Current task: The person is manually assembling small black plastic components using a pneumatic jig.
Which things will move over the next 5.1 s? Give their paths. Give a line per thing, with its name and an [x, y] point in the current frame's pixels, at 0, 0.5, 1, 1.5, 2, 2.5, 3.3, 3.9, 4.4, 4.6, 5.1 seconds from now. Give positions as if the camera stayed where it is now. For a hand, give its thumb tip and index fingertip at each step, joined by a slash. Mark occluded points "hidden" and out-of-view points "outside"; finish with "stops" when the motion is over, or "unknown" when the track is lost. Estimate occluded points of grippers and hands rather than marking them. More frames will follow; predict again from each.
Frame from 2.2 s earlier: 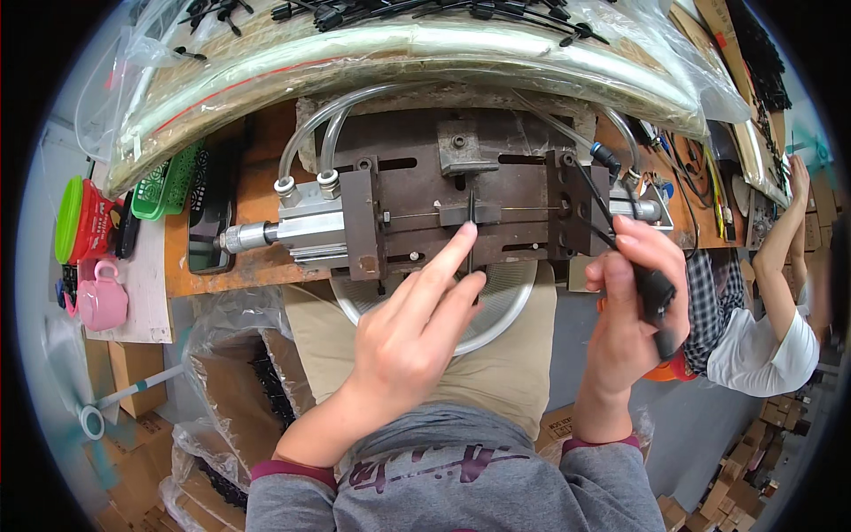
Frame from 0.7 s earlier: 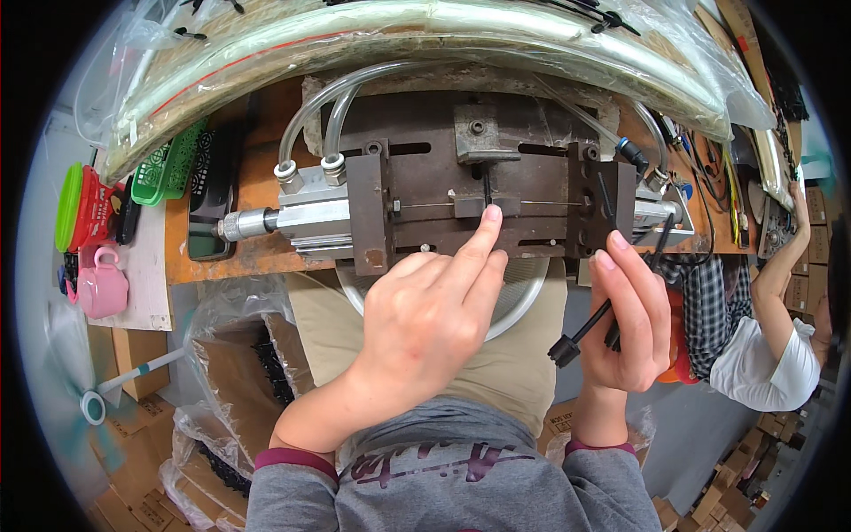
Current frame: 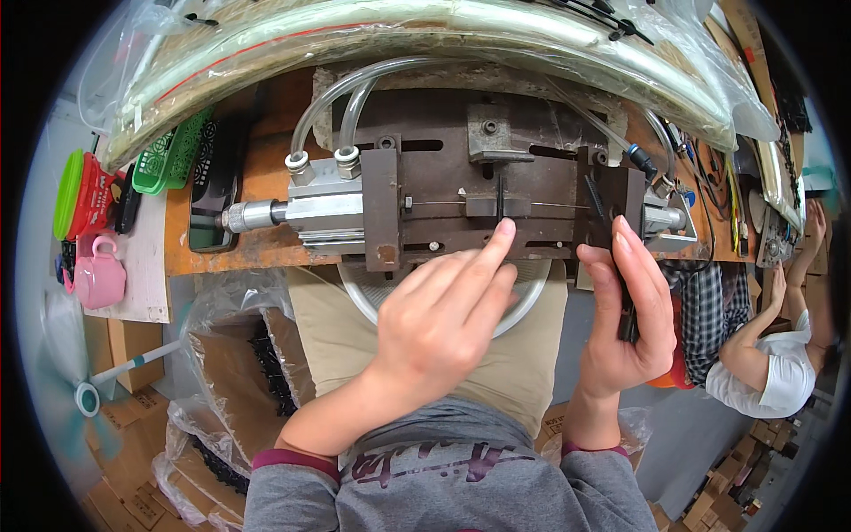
bunch of black plastic pins: [620, 273] [618, 275] [615, 289] [638, 285] [554, 252] [500, 236] [503, 225] [493, 298] hidden hidden hidden
bunch of black plastic pins: hidden hidden hidden hidden hidden [460, 308] [442, 358] [437, 324] [434, 304] [419, 333] [381, 311]
left hand: [501, 297]/[501, 270] [511, 294]/[507, 259] [483, 311]/[509, 271] [464, 288]/[489, 263] [433, 305]/[434, 296] [463, 318]/[460, 315] [438, 357]/[462, 349] [438, 303]/[440, 300] [444, 311]/[445, 312] [434, 337]/[444, 337] [393, 298]/[398, 306]
right hand: [592, 265]/[615, 238] [599, 277]/[614, 235] [599, 292]/[609, 242] [670, 338]/[663, 215] [514, 311]/[547, 277] [494, 294]/[506, 272] [501, 281]/[512, 263] [487, 324]/[494, 307] [486, 298]/[491, 284] [464, 351]/[472, 326] [463, 335]/[467, 317]

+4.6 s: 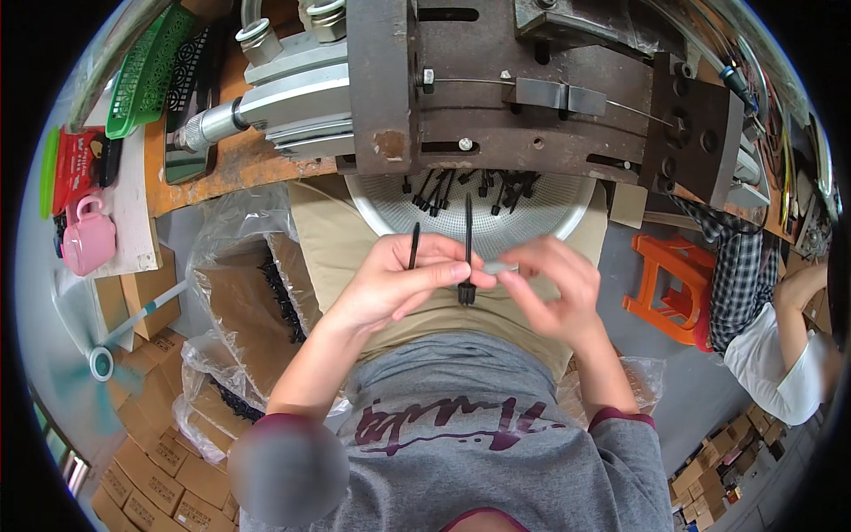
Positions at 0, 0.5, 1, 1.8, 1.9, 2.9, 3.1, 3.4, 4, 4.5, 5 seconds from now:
bunch of black plastic pins: [439, 259] [395, 230] [397, 234] [401, 242] [396, 242] [356, 239] [352, 240] [385, 249] [340, 242] [391, 265] [372, 264]
left hand: [458, 266]/[470, 266] [409, 215]/[415, 224] [456, 189]/[441, 166] [437, 255]/[440, 250] [433, 254]/[437, 249] [377, 222]/[392, 231] [388, 226]/[393, 216] [423, 244]/[438, 245] [358, 218]/[366, 239] [437, 274]/[437, 273] [401, 250]/[417, 267]
right hand: [493, 283]/[504, 254] [491, 263]/[498, 241] [490, 256]/[492, 244] [487, 234]/[487, 223] [485, 232]/[485, 220] [442, 210]/[452, 204] [433, 243]/[438, 245] [441, 300]/[441, 295] [428, 221]/[426, 202] [457, 311]/[439, 293] [456, 279]/[448, 251]

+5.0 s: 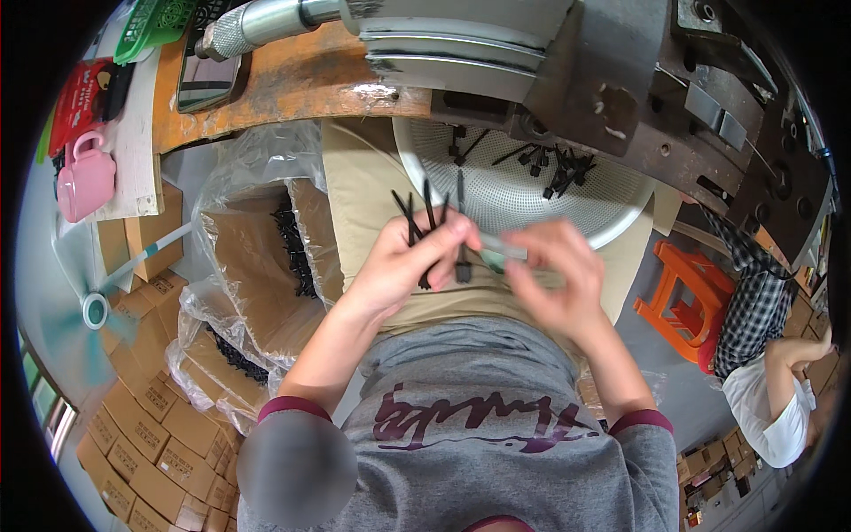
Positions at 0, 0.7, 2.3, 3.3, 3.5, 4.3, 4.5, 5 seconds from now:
bunch of black plastic pins: [423, 233] [390, 212] [416, 230] [422, 251] [417, 247] [432, 251] [442, 262] [441, 264]
left hand: [461, 223]/[474, 245] [437, 202]/[439, 192] [460, 230]/[465, 213] [446, 224]/[457, 241] [432, 215]/[445, 245] [464, 234]/[481, 244] [478, 260]/[491, 257] [480, 264]/[490, 269]
right hand: [512, 264]/[511, 233] [478, 234]/[471, 214] [551, 142]/[549, 138] [568, 134]/[580, 123] [529, 146]/[532, 129] [494, 237]/[491, 227] [494, 239]/[496, 232] [514, 212]/[505, 211]

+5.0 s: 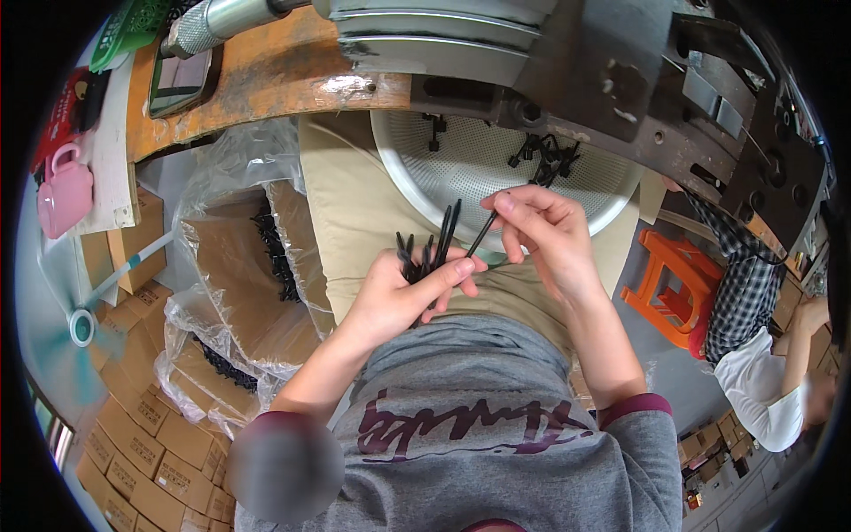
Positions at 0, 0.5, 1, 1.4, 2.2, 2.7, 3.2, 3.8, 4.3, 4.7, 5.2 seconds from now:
bunch of black plastic pins: [425, 263] [443, 308] [456, 318] [457, 319] [535, 163] hidden hidden hidden hidden hidden hidden
black plastic pin: [480, 237] [516, 257] [522, 273] [523, 280] [627, 267] [727, 195] [688, 93] [691, 87] hidden hidden hidden
bunch of black plastic pins: hidden hidden hidden hidden hidden hidden hidden hidden [820, 218] [826, 276] [833, 256]
black plastic pin: hidden hidden hidden hidden hidden hidden hidden hidden [778, 180] [715, 100] [734, 155]
left hand: [466, 261]/[476, 265] [488, 300]/[493, 295] [497, 311]/[504, 305] [499, 311]/[504, 306] [535, 279]/[532, 181] [638, 321]/[719, 301] [639, 211]/[673, 184] [641, 215]/[671, 178] [658, 276]/[715, 246] [639, 207]/[666, 179] [662, 382]/[732, 361]
right hand: [499, 206]/[489, 205] [570, 203]/[535, 214] [574, 217]/[539, 227] [572, 229]/[540, 234] [692, 248]/[668, 229] unknown

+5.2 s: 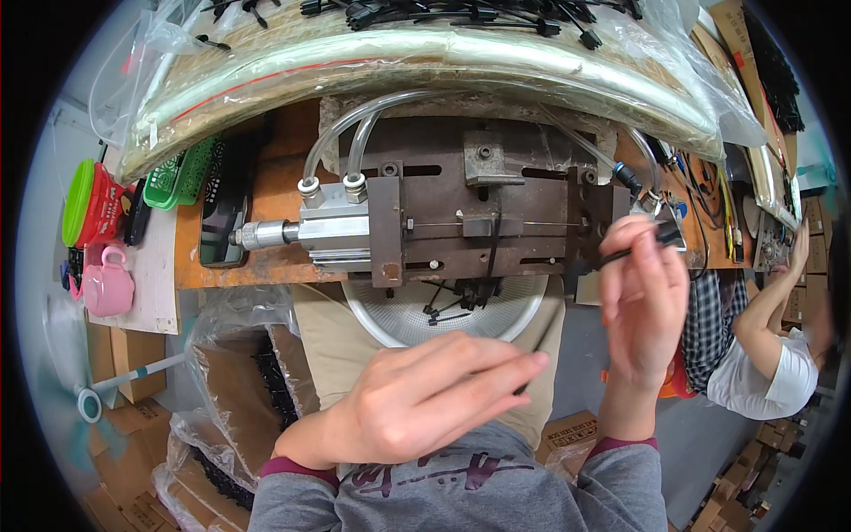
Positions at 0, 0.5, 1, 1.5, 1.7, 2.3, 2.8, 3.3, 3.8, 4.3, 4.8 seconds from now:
bunch of black plastic pins: [641, 245] [626, 254] [496, 255] [495, 226] [495, 225] hidden hidden hidden hidden hidden hidden
black plastic pin: [521, 383] [496, 221] hidden hidden hidden hidden hidden hidden hidden hidden hidden
black plastic pin: hidden hidden hidden hidden hidden [477, 247] [496, 226] [493, 217] hidden hidden hidden
bunch of black plastic pins: hidden hidden hidden hidden hidden hidden hidden hidden [614, 108] [636, 223] [607, 276]
black plastic pin: hidden hidden hidden hidden hidden hidden hidden hidden hidden [485, 275] [493, 222]
left hand: [509, 391]/[531, 357] [486, 301]/[493, 276] [355, 6]/outside outside outside [459, 311]/[471, 273] [489, 309]/[495, 284] [484, 300]/[491, 278] [490, 322]/[465, 235] [485, 350]/[488, 318] [489, 304]/[491, 279]
right hand: [645, 240]/[618, 243] [650, 299]/[630, 224] [506, 321]/[509, 304] [505, 301]/[510, 288] [504, 303]/[509, 290] outside outside outside [618, 92]/[591, 81] [627, 214]/[609, 206] [590, 265]/[583, 269]

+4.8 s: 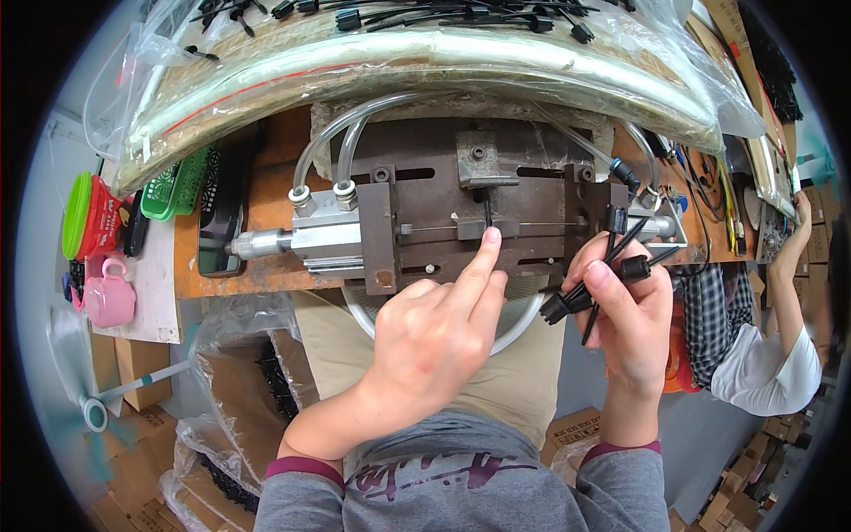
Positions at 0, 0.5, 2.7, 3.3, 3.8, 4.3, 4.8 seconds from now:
bunch of black plastic pins: [605, 275] [610, 280] [587, 295] hidden hidden hidden hidden
black plastic pin: [488, 223] [499, 270] hidden hidden hidden hidden hidden
black plastic pin: [572, 299] [519, 296] hidden hidden hidden hidden hidden
black plastic pin: hidden hidden [505, 268] [493, 227] hidden hidden hidden
black plastic pin: hidden hidden hidden [591, 304] [482, 236] [495, 220] [491, 218]
left hand: [487, 306]/[488, 281] [506, 362]/[522, 329] [488, 347]/[503, 312] [494, 320]/[503, 282] [473, 323]/[484, 298] [488, 301]/[490, 281] [482, 301]/[486, 283]
right hand: [588, 265]/[580, 269] [595, 267]/[584, 268] [570, 301]/[581, 279] [601, 285]/[599, 290] outside outside outside

